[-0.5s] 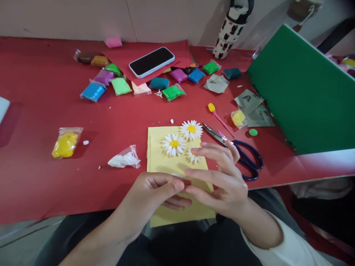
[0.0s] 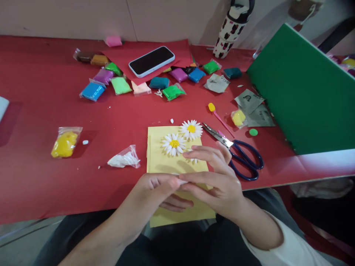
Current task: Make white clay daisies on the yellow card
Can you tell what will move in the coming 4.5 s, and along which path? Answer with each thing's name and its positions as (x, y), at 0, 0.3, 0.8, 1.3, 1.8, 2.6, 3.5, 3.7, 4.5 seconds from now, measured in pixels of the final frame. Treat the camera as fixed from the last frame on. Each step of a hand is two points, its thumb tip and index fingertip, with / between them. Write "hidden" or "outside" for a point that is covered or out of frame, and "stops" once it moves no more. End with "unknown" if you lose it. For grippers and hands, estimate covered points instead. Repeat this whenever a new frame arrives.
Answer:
left hand: (183, 179)/(192, 184) (183, 176)/(189, 182) (185, 179)/(191, 185) (185, 180)/(188, 184) (184, 188)/(185, 177) (184, 189)/(185, 176) (190, 198)/(190, 174) (189, 192)/(190, 181) (189, 183)/(192, 187)
right hand: (184, 180)/(181, 180) (184, 180)/(183, 174) (183, 179)/(179, 180) (186, 181)/(184, 176) (189, 180)/(188, 177) (191, 180)/(189, 181) (193, 180)/(191, 182) (191, 181)/(189, 182) (187, 183)/(185, 181)

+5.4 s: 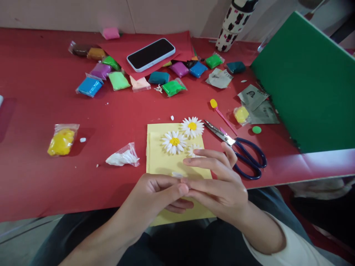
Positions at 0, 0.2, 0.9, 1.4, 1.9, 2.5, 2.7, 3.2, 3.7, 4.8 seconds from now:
single white clay petal: (185, 186) (184, 185) (178, 182) (183, 182) (190, 180) (185, 184) (186, 186) (186, 185) (183, 184) (183, 167)
left hand: (191, 184)/(193, 193) (188, 184)/(191, 192) (190, 183)/(191, 187) (190, 179)/(193, 186) (184, 182)/(184, 178) (186, 188)/(185, 180) (188, 193)/(186, 182) (188, 188)/(187, 180) (188, 188)/(186, 178) (157, 168)/(159, 150)
right hand: (185, 184)/(182, 184) (188, 184)/(185, 183) (188, 180)/(184, 180) (185, 179)/(181, 179) (189, 180)/(186, 176) (191, 183)/(190, 180) (192, 182)/(190, 181) (193, 184)/(190, 180) (193, 182)/(190, 183) (192, 166)/(191, 167)

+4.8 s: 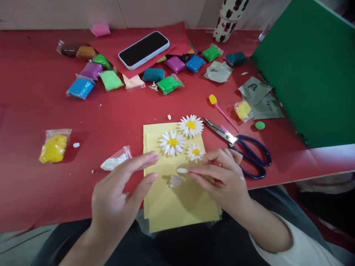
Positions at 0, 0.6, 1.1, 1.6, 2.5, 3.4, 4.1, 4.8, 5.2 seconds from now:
single white clay petal: (183, 171) (176, 173) (178, 172) (175, 171) (176, 173) (177, 172) hidden hidden hidden
left hand: (154, 173)/(155, 155) (170, 174)/(174, 164) (165, 171)/(171, 159) (173, 183)/(172, 166) (170, 183)/(176, 181) (169, 180)/(172, 169) (177, 184)/(178, 174) (176, 185)/(176, 170) (154, 174)/(164, 161)
right hand: (191, 169)/(191, 171) (184, 171)/(183, 172) (186, 170)/(186, 174) (184, 169)/(184, 173) (184, 172)/(183, 176) (189, 173)/(185, 171) (190, 176)/(186, 179) (188, 179)/(187, 183) (186, 183)/(177, 174)

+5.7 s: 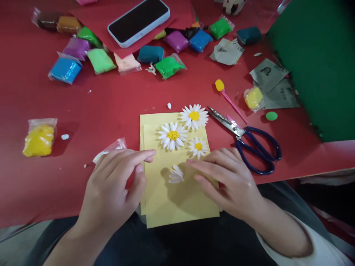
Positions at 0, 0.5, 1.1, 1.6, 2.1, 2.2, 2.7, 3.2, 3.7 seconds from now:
fan of white clay petals: (176, 174) (179, 172) (181, 172) (180, 174) (181, 181) (181, 183) (181, 185) (176, 186) (179, 184)
left hand: (140, 167)/(153, 154) (179, 193)/(185, 176) (173, 177)/(181, 172) (179, 183)/(177, 168) (177, 184)/(179, 175) (177, 184)/(181, 181) (182, 195)/(177, 164) (148, 201)/(112, 148) (163, 189)/(164, 177)
right hand: (196, 174)/(187, 164) (208, 165)/(195, 162) (198, 170)/(187, 163) (187, 178)/(184, 172) (190, 182)/(185, 177) (189, 185)/(186, 177) (191, 184)/(187, 183) (191, 191)/(183, 187) (205, 180)/(200, 180)

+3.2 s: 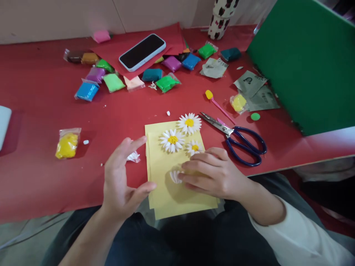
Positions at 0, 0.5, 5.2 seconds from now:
left hand: (154, 180)/(130, 140) (165, 180)/(166, 170) (121, 153)/(110, 144)
right hand: (188, 181)/(181, 176) (199, 171)/(195, 170) unknown

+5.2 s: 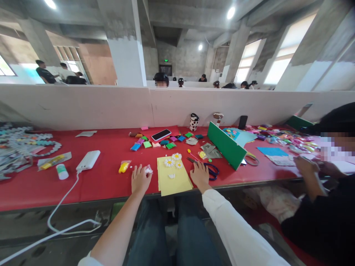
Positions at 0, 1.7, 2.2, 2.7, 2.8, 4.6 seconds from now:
clear bag of white clay: (148, 170) (148, 170) (148, 170) (148, 170) (148, 170) (157, 160)

